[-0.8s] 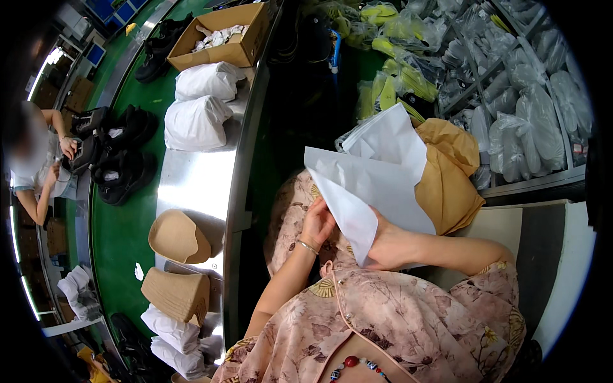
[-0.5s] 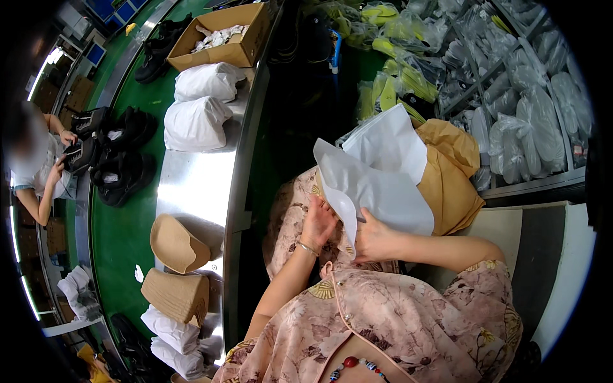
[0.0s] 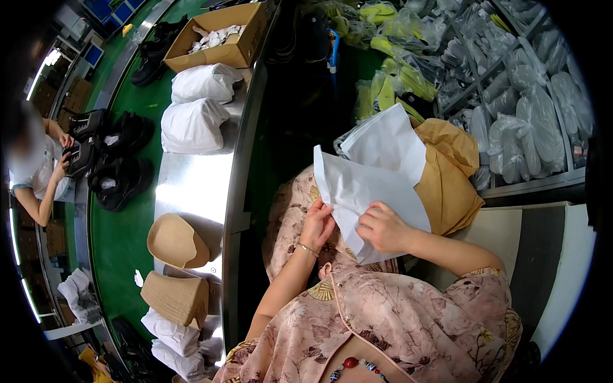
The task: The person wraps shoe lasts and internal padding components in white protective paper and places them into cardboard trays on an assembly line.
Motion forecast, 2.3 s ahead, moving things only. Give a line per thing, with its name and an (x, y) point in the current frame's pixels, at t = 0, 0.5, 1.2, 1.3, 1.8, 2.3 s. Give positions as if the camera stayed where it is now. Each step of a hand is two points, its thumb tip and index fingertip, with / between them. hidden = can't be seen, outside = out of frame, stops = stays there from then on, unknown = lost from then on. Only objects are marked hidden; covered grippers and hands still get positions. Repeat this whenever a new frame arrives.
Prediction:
white wrapping paper sheet: (367, 201) (360, 215) (352, 216) (352, 215) (355, 213) (340, 173)
left hand: (331, 206)/(332, 194) (316, 193)/(304, 185) (340, 193)/(342, 179) (336, 182)/(336, 169) (339, 210)/(335, 214) (322, 179)/(328, 167)
right hand: (367, 235)/(365, 229) (346, 223)/(349, 181) (347, 222)/(348, 180) (347, 222)/(348, 181) (347, 205)/(348, 179) (362, 151)/(350, 151)

